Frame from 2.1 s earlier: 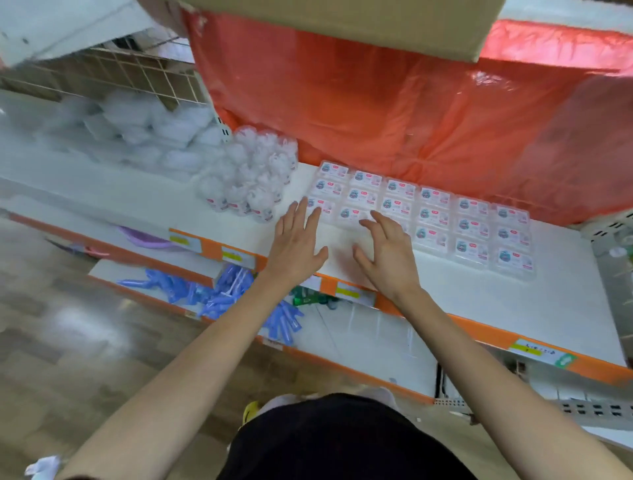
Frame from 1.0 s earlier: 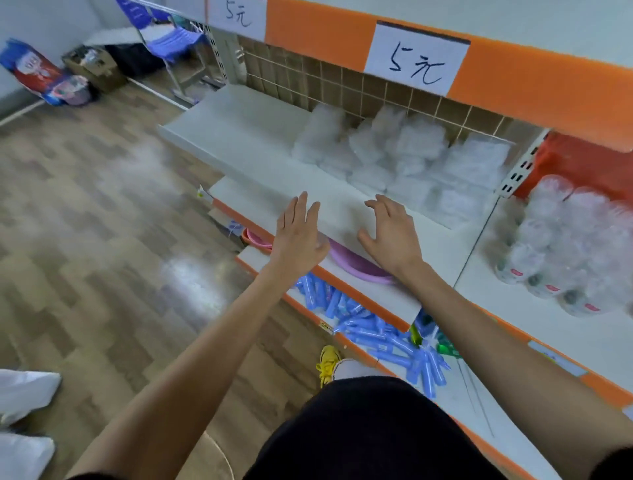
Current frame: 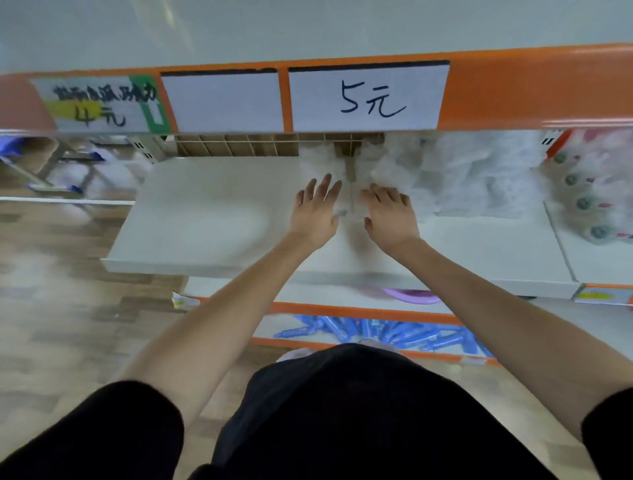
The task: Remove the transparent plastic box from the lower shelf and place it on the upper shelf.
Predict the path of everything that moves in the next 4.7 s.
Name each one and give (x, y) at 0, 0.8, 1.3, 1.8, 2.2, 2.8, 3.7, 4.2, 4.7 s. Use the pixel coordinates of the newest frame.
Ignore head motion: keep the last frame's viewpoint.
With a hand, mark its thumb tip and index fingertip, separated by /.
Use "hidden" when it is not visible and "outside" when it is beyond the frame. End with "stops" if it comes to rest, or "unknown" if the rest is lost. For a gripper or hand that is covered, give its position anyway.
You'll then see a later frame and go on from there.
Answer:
transparent plastic box with label: (331, 203) (326, 210) (351, 222) (483, 245) outside outside outside outside outside
transparent plastic box with label: (369, 201) (363, 209) (401, 227) (543, 255) outside outside outside outside outside
left hand: (335, 212)/(334, 180) (321, 223)/(325, 198) (346, 233)/(351, 203) (473, 263)/(480, 225) (620, 292)/(629, 249) outside outside outside outside
right hand: (372, 219)/(368, 192) (362, 227)/(370, 202) (394, 239)/(403, 211) (536, 277)/(552, 244) outside outside outside outside outside

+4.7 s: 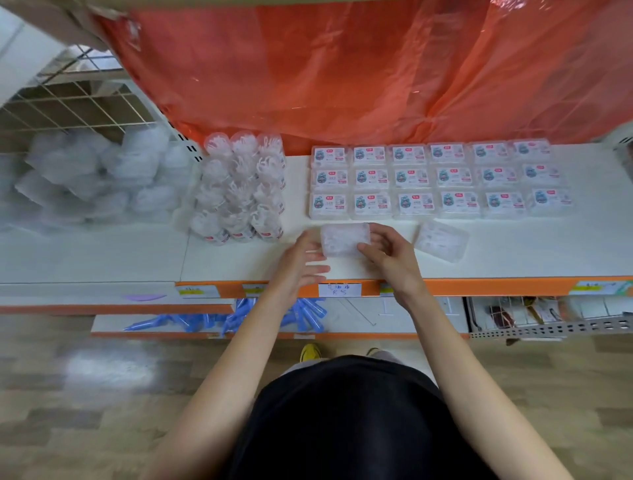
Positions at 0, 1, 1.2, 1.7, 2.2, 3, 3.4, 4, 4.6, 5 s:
transparent plastic box with label: (345, 240) (336, 248) (346, 243) (339, 259) (334, 244) (320, 235) (320, 235) (327, 234) stops
transparent plastic box with label: (441, 240) (441, 240) (441, 240) (441, 240) (441, 240) (441, 240) (441, 240) (436, 240) (385, 239) (357, 235)
left hand: (311, 231)/(325, 248) (319, 235)/(320, 225) (329, 238)/(327, 233) (322, 243)/(336, 236) (306, 266)/(298, 247) (302, 268)/(296, 251) (302, 268)/(297, 250) (313, 261)/(309, 243) (347, 229)/(348, 235) (339, 233)/(340, 227)
right hand: (359, 246)/(363, 228) (354, 244)/(356, 233) (353, 253)/(364, 237) (340, 276)/(345, 240) (338, 258)/(349, 234) (334, 265)/(340, 236) (333, 262)/(339, 234) (417, 251)/(446, 227) (381, 255)/(390, 227) (366, 232)/(383, 208)

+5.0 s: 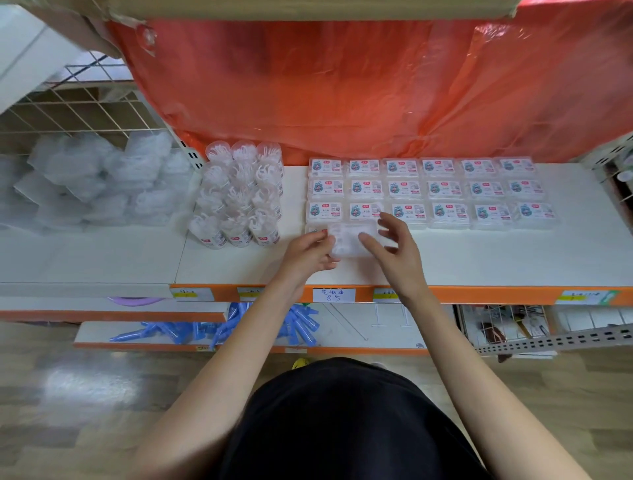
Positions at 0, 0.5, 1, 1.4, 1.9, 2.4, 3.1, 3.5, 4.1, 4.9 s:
transparent plastic box with label: (352, 240) (350, 234) (348, 236) (350, 239) (355, 245) (372, 242) stops
left hand: (335, 238)/(336, 232) (317, 221)/(334, 239) (332, 234)/(332, 213) (334, 229)/(329, 220) (338, 229)/(346, 226) (327, 233)/(327, 216) (332, 270)/(327, 245) (330, 270)/(326, 244) (331, 271)/(320, 241) (122, 314)/(94, 280)
right hand: (361, 237)/(377, 215) (363, 243)/(368, 221) (374, 237)/(373, 213) (362, 240)/(365, 218) (355, 269)/(364, 225) (372, 257)/(383, 230) (363, 266)/(369, 247) (358, 266)/(368, 244) (361, 269)/(365, 246) (148, 303)/(149, 270)

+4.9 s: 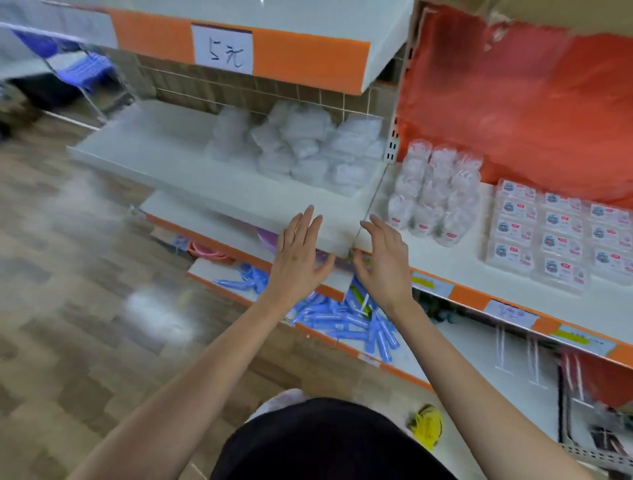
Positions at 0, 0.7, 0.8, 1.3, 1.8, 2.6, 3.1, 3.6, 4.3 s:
transparent plastic box with label: (276, 163) (276, 163) (276, 163) (276, 163) (280, 164) (271, 173) (263, 185) (298, 203) (444, 264)
transparent plastic box with label: (311, 171) (311, 171) (311, 171) (311, 171) (308, 175) (299, 181) (298, 196) (334, 209) (501, 275)
left hand: (332, 255)/(318, 220) (254, 212)/(246, 183) (256, 206)/(251, 178) (271, 175)/(277, 150) (270, 175)/(280, 162) (266, 184)/(277, 159) (258, 196)/(270, 173) (293, 215)/(305, 188) (443, 283)/(452, 248)
right hand: (358, 253)/(363, 227) (301, 205)/(311, 176) (303, 201)/(311, 171) (301, 184)/(311, 162) (298, 186)/(307, 171) (288, 190)/(304, 174) (289, 203)/(306, 185) (326, 221)/(344, 199) (489, 291)/(518, 266)

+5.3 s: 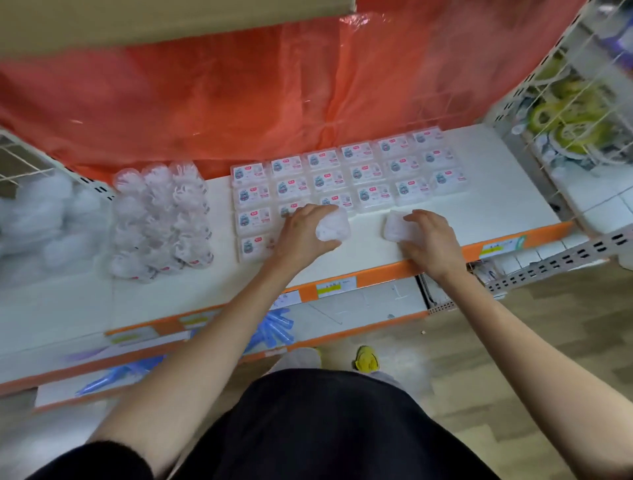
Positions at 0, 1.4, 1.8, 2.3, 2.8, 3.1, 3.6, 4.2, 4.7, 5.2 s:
transparent plastic box with label: (332, 226) (332, 223) (335, 222) (331, 224) (339, 240) (353, 228) (349, 233) (343, 230) stops
transparent plastic box with label: (402, 228) (414, 229) (414, 229) (414, 229) (414, 229) (414, 229) (414, 229) (414, 229) (414, 229) (405, 229)
left hand: (339, 243)/(334, 207) (311, 213)/(319, 227) (316, 232)/(312, 212) (314, 223)/(311, 217) (319, 230)/(329, 220) (310, 235)/(309, 224) (314, 265)/(304, 240) (313, 264)/(302, 237) (312, 265)/(303, 237) (326, 257)/(312, 231)
right hand: (405, 246)/(409, 221) (350, 227)/(345, 209) (355, 218)/(352, 203) (345, 228)/(344, 215) (339, 258)/(336, 219) (350, 243)/(358, 213) (348, 253)/(352, 227) (335, 261)/(339, 233) (343, 255)/(346, 226) (397, 245)/(411, 215)

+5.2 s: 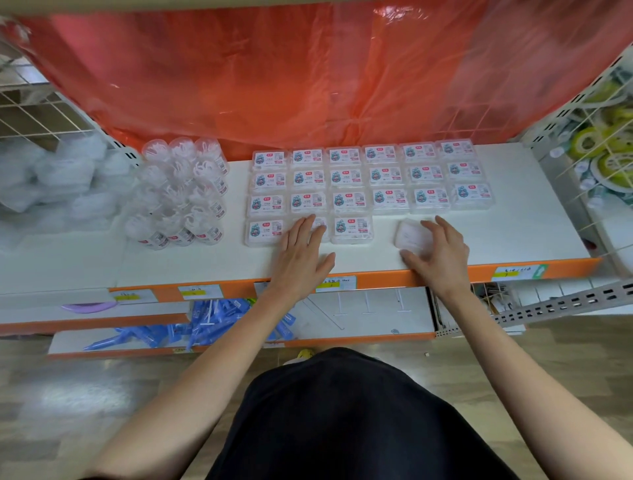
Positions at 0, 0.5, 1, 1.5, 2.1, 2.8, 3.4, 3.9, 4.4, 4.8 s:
transparent plastic box with label: (415, 238) (379, 229) (354, 226) (345, 222) (348, 228) (355, 221) (397, 222) stops
left hand: (329, 251)/(320, 224) (348, 220)/(341, 218) (339, 223)/(341, 223) (327, 203)/(335, 218) (333, 231)/(331, 206) (338, 218)/(340, 212) (351, 248)/(346, 228) (354, 262)/(347, 233) (354, 261)/(347, 232) (352, 261)/(342, 225)
right hand: (405, 252)/(425, 224) (370, 242)/(384, 212) (370, 222)/(373, 209) (363, 233)/(364, 214) (360, 221)/(359, 213) (351, 242)/(377, 201) (387, 237)/(402, 214) (391, 246)/(402, 222) (385, 255)/(393, 228) (387, 254)/(393, 226)

